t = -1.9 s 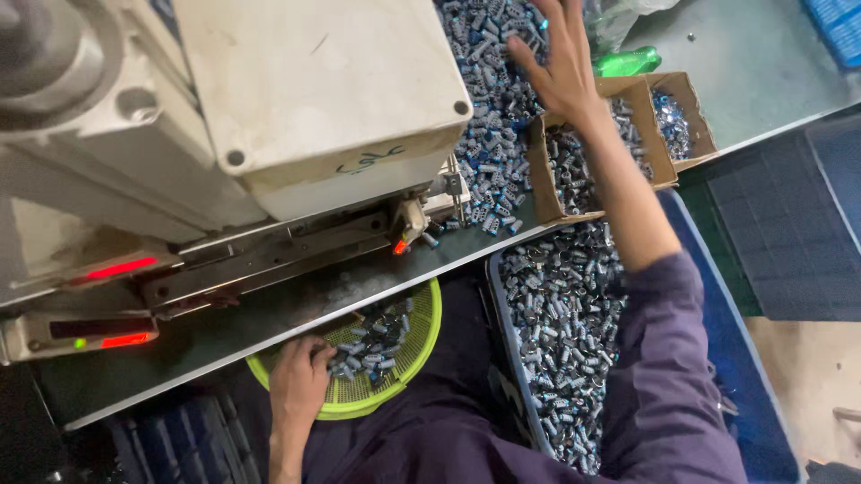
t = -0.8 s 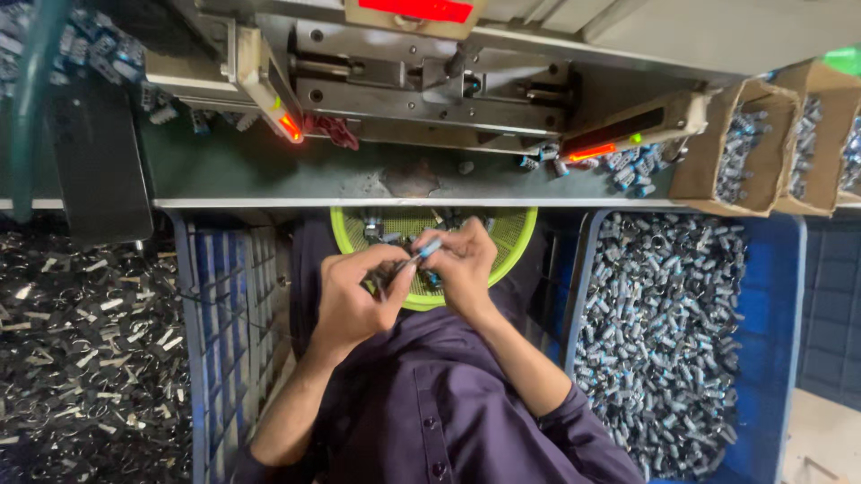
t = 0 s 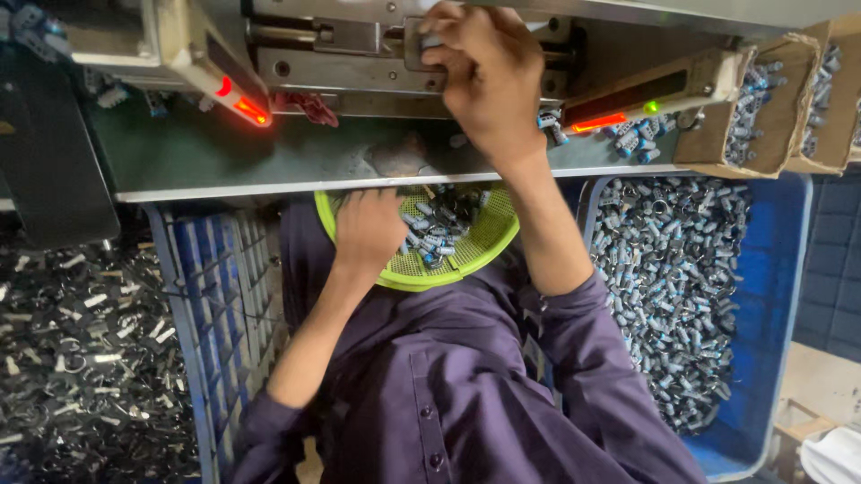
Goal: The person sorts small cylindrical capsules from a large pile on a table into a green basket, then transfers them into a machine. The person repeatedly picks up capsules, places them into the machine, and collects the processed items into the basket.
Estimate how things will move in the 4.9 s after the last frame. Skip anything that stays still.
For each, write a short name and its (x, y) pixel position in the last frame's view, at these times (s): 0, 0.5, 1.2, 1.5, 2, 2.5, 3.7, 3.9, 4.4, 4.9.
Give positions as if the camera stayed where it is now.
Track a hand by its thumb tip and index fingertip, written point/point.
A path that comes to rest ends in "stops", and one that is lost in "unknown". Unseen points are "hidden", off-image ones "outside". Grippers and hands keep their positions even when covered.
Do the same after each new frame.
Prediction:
grey and blue capsule: hidden hidden (416, 238) (427, 235) (442, 235) (429, 219) (427, 251) (408, 241) (499, 165) (458, 32)
black ring with metal tab: hidden hidden (392, 248) (395, 238) (413, 286) hidden hidden hidden hidden hidden
left hand: (392, 202)/(392, 193) (397, 217)/(398, 196) (400, 251)/(393, 240) (418, 236)/(409, 229) (399, 276)/(406, 261) (392, 246)/(404, 249) (391, 248)/(385, 229) (386, 251)/(380, 240) (261, 372)/(304, 369) (392, 288)/(386, 285)
right hand: (448, 39)/(442, 33) (461, 203)/(469, 201) (421, 245)/(421, 224) (431, 238)/(437, 216) (446, 225)/(447, 219) (443, 214)/(447, 214) (406, 248)/(409, 237) (408, 244)/(429, 222) (493, 153)/(529, 139) (458, 25)/(470, 25)

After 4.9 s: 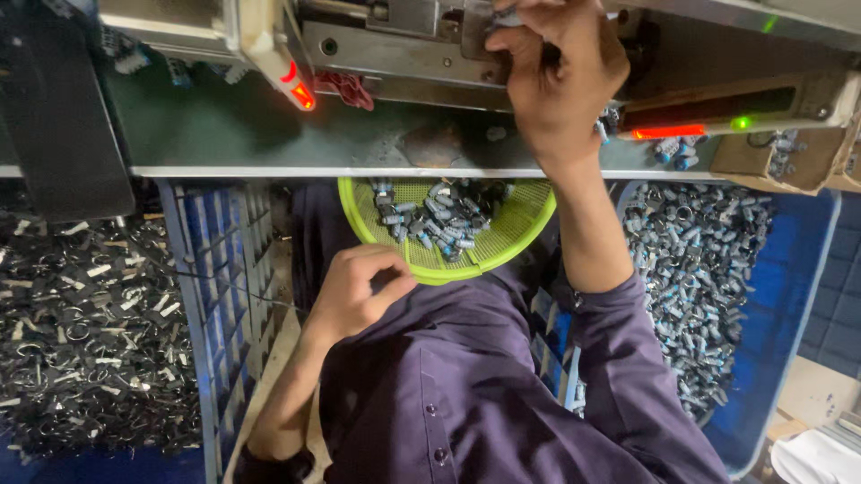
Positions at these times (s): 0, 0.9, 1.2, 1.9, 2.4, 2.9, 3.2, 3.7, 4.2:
grey and blue capsule: (507, 19) (468, 33) (468, 33) hidden hidden hidden hidden hidden hidden
grey and blue capsule: hidden (435, 225) (443, 239) (438, 226) (493, 40) (458, 33) (468, 32) (468, 32) hidden
grey and blue capsule: hidden hidden hidden hidden hidden hidden hidden (447, 241) (478, 207)
left hand: (410, 284)/(403, 279) (437, 232)/(432, 217) (434, 224)/(419, 206) (424, 287)/(421, 276) (420, 259)/(417, 251) (436, 228)/(433, 216) (410, 242)/(420, 229) (435, 249)/(427, 231) (413, 251)/(409, 240)
right hand: (512, 13)/(530, 16) (464, 240)/(481, 213) (427, 252)/(447, 218) (447, 223)/(451, 212) (536, 70)/(527, 73) (494, 42)/(474, 18) (468, 201)/(460, 203) (457, 234)/(461, 226) (470, 218)/(492, 199)

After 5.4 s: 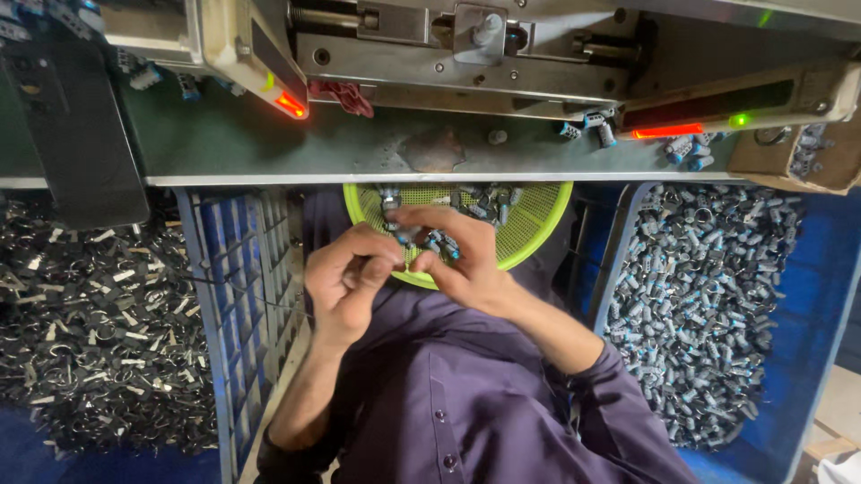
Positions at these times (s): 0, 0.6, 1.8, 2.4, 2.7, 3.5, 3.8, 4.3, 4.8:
grey and blue capsule: hidden (417, 244) (467, 41) (469, 43) (469, 43) hidden hidden hidden hidden
grey and blue capsule: hidden hidden hidden (438, 235) (452, 234) (480, 215) (525, 165) (498, 21) (492, 30)
black ring with metal tab: hidden hidden hidden (415, 235) (428, 234) (422, 276) hidden hidden hidden
left hand: (390, 257)/(392, 254) (396, 254)/(396, 246) (461, 205)/(461, 193) (448, 239)/(446, 220) (445, 237)/(436, 215) (434, 267)/(433, 256) (416, 243)/(422, 233) (403, 261)/(416, 277) (387, 256)/(400, 268)
right hand: (417, 258)/(414, 222) (422, 254)/(437, 231) (512, 67)/(491, 38) (452, 244)/(459, 233) (472, 248)/(471, 226) (474, 223)/(491, 208) (524, 167)/(555, 154) (521, 24)/(516, 16) (432, 245)/(424, 210)

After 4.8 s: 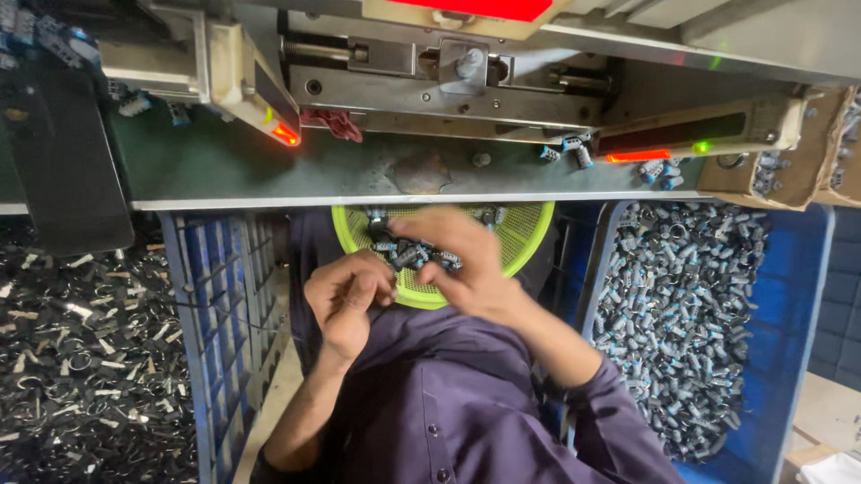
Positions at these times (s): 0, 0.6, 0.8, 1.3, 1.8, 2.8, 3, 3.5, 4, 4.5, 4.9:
grey and blue capsule: hidden (428, 252) (417, 266) (489, 184) (474, 64) (439, 72) hidden hidden hidden hidden hidden
grey and blue capsule: hidden hidden hidden hidden hidden (425, 251) (439, 267) (456, 251) (466, 249) (463, 248) (440, 294)
black ring with metal tab: hidden hidden hidden hidden hidden hidden hidden (419, 259) (425, 303) (395, 313) hidden
left hand: (374, 278)/(387, 289) (416, 262)/(408, 249) (393, 278)/(402, 262) (196, 317)/(307, 307) (393, 275)/(389, 257) (414, 261)/(429, 244) (436, 273)/(433, 247) (437, 265)/(429, 253) (445, 294)/(440, 289) (408, 301)/(411, 286) (435, 286)/(433, 283)
right hand: (417, 266)/(409, 233) (428, 261)/(445, 237) (429, 272)/(433, 252) (487, 182)/(525, 179) (489, 64)/(488, 60) (462, 270)/(467, 247) (437, 285)/(443, 260) (460, 249)/(478, 232) (464, 249)/(478, 235) (452, 256)/(475, 235) (435, 288)/(460, 274)

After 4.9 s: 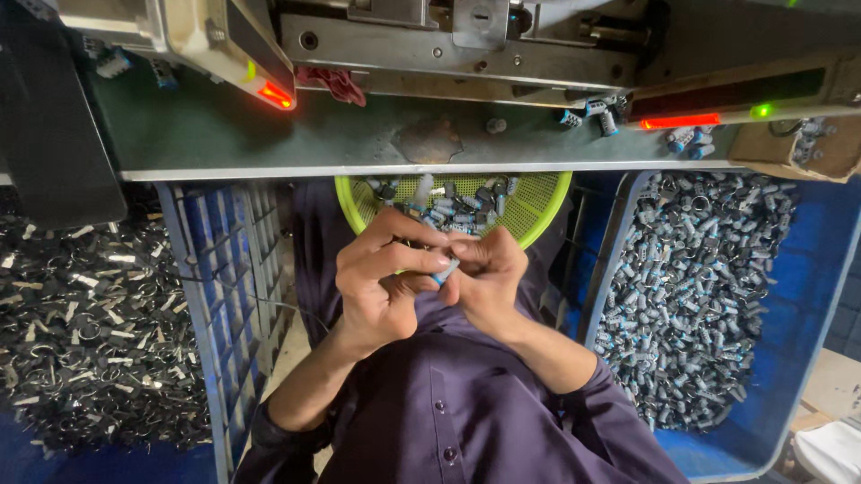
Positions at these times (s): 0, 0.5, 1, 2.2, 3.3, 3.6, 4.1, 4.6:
grey and blue capsule: (445, 269) (456, 221) (490, 10) (481, 19) hidden hidden hidden hidden
grey and blue capsule: hidden hidden hidden (414, 229) (429, 252) (450, 222) (503, 11) (480, 11)
left hand: (440, 262)/(438, 258) (411, 259)/(414, 217) (360, 262)/(361, 222) (392, 273)/(384, 249) (420, 241)/(429, 244) (376, 230)/(391, 221) (424, 225)/(416, 211) (460, 182)/(461, 176)
right hand: (440, 262)/(467, 247) (446, 239)/(458, 210) (512, 7)/outside (415, 223)/(432, 213) (432, 250)/(442, 237) (444, 229)/(454, 208) outside (511, 136)/(512, 107)

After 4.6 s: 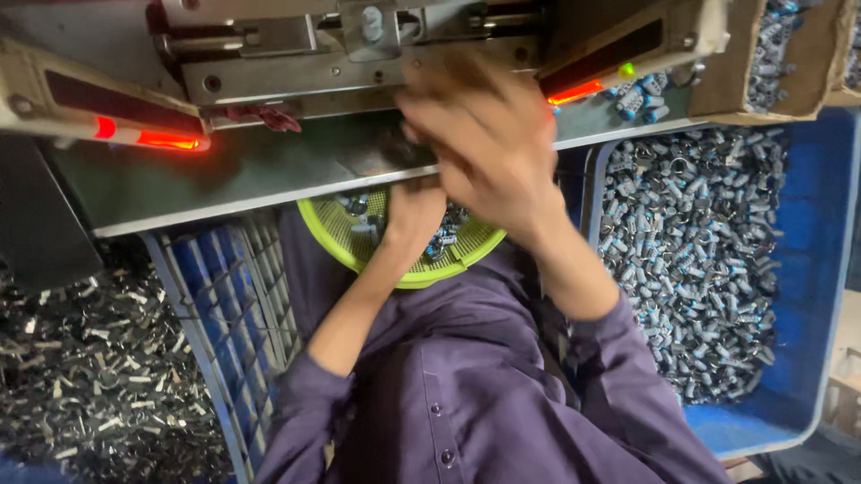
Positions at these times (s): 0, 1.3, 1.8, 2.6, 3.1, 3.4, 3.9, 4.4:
grey and blue capsule: hidden (416, 243) (402, 47) (387, 32) (387, 32) hidden hidden hidden
grey and blue capsule: hidden hidden hidden hidden (403, 234) (419, 223) (395, 21) (383, 22)
left hand: (437, 185)/(437, 179) (391, 291)/(394, 278) (378, 230)/(380, 230) (383, 248)/(380, 230) (379, 251)/(387, 241) (382, 277)/(374, 266) (314, 279)/(358, 260) (317, 280)/(355, 271)
right hand: (438, 133)/(423, 106) (419, 240)/(424, 228) (422, 54)/(415, 52) (390, 253)/(396, 220) (414, 245)/(422, 224) (421, 208)/(423, 207) (424, 2)/(408, 1) (388, 222)/(379, 190)

